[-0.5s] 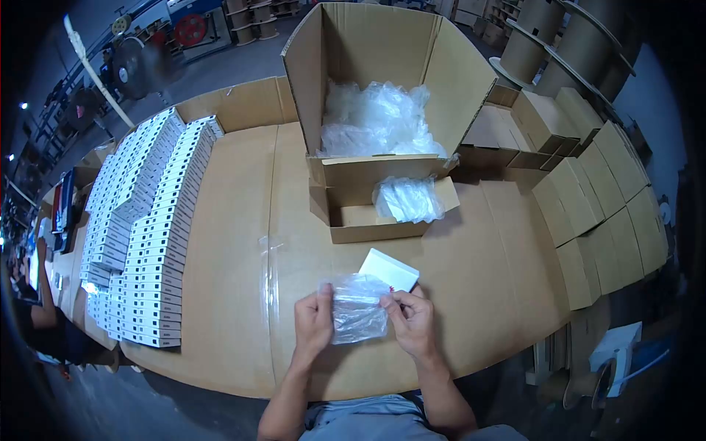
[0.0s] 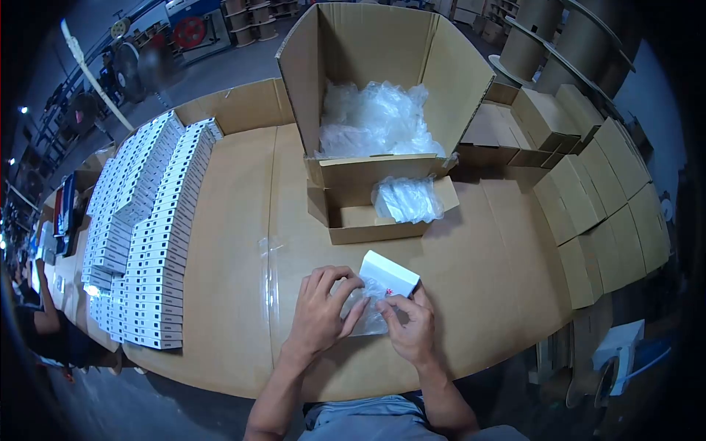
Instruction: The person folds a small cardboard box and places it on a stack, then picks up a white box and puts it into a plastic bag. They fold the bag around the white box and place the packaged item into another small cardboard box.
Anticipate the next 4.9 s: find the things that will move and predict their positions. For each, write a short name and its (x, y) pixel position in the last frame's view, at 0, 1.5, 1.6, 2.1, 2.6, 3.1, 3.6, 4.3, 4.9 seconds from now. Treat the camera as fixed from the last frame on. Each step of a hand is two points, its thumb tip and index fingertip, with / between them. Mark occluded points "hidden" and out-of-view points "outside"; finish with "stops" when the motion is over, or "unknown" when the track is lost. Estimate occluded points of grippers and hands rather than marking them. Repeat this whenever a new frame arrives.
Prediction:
white box with logo: (384, 280) (427, 265) (411, 268) (391, 277) (357, 272) (341, 279) (336, 274) (342, 294) (359, 309)
clear plastic bag: (365, 310) (364, 311) (367, 313) (368, 315) (367, 319) (357, 322) (343, 315) (341, 297) (358, 305)
left hand: (362, 300)/(359, 283) (369, 317)/(354, 298) (372, 318)/(357, 298) (373, 317)/(359, 298) (369, 316)/(357, 293) (339, 303)/(338, 288) (300, 283)/(317, 267) (314, 288)/(313, 252) (334, 299)/(346, 299)
right hand: (378, 306)/(384, 302) (437, 281)/(470, 247) (418, 288)/(455, 245) (410, 286)/(413, 253) (367, 263)/(371, 232) (349, 265)/(352, 241) (370, 291)/(370, 280) (357, 300)/(359, 274) (383, 305)/(384, 299)

